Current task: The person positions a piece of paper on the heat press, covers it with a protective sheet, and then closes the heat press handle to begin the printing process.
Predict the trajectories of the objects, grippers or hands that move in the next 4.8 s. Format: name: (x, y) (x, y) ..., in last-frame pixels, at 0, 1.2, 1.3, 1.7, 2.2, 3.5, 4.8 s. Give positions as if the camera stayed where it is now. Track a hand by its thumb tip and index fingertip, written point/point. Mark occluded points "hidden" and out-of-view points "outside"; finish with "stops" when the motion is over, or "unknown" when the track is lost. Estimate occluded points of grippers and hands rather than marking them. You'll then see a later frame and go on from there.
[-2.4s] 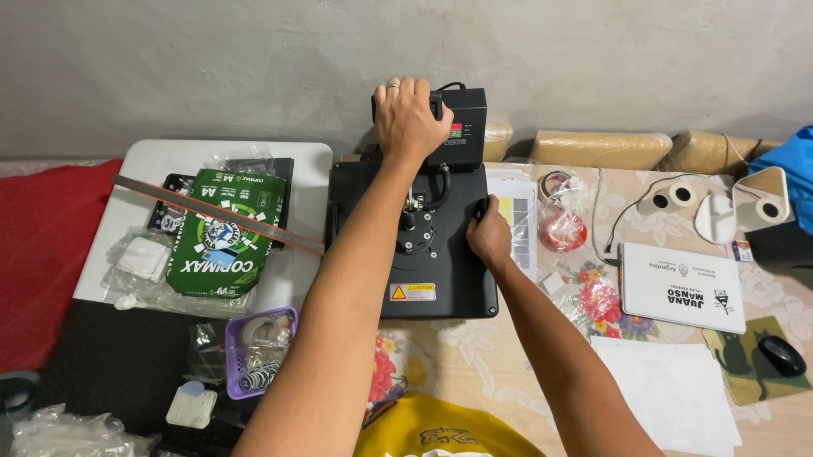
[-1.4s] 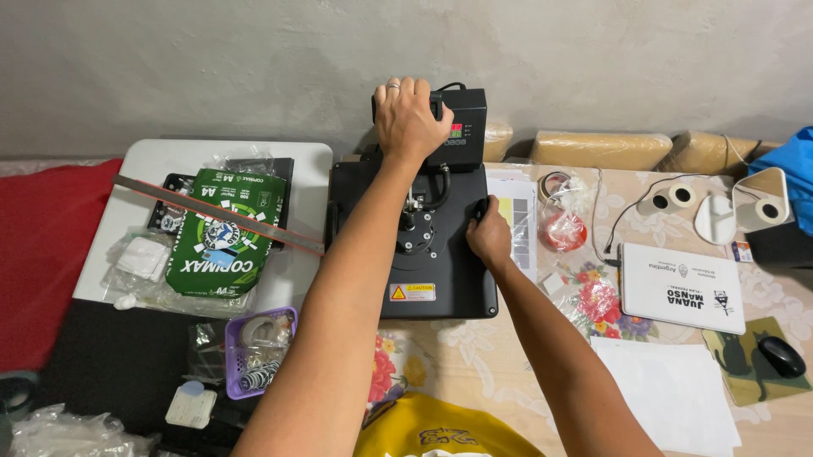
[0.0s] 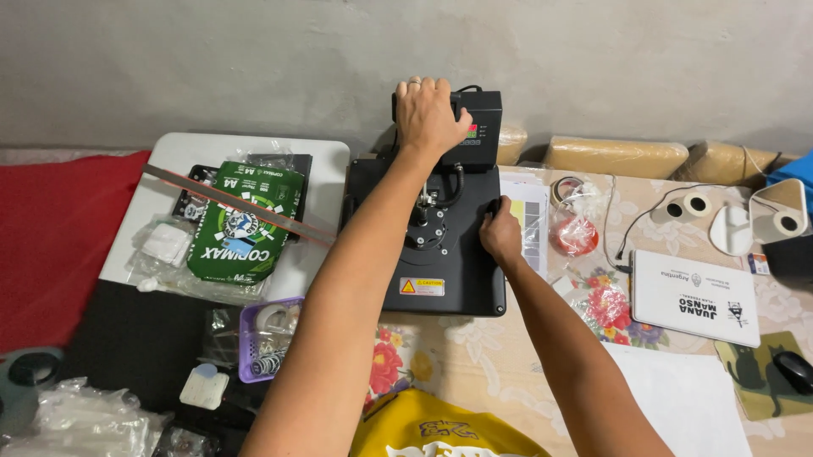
black heat press lever handle: (428, 107) (423, 283) stops
left hand: (463, 107)/(443, 105) (444, 290)/(430, 303) (445, 294)/(430, 304) (443, 292)/(430, 307) (451, 292)/(433, 303) stops
right hand: (489, 215)/(499, 201) (488, 223)/(497, 205) (487, 223)/(496, 206) (491, 228)/(498, 209) (493, 224)/(501, 213) (493, 224)/(499, 223) (493, 224)/(501, 223)

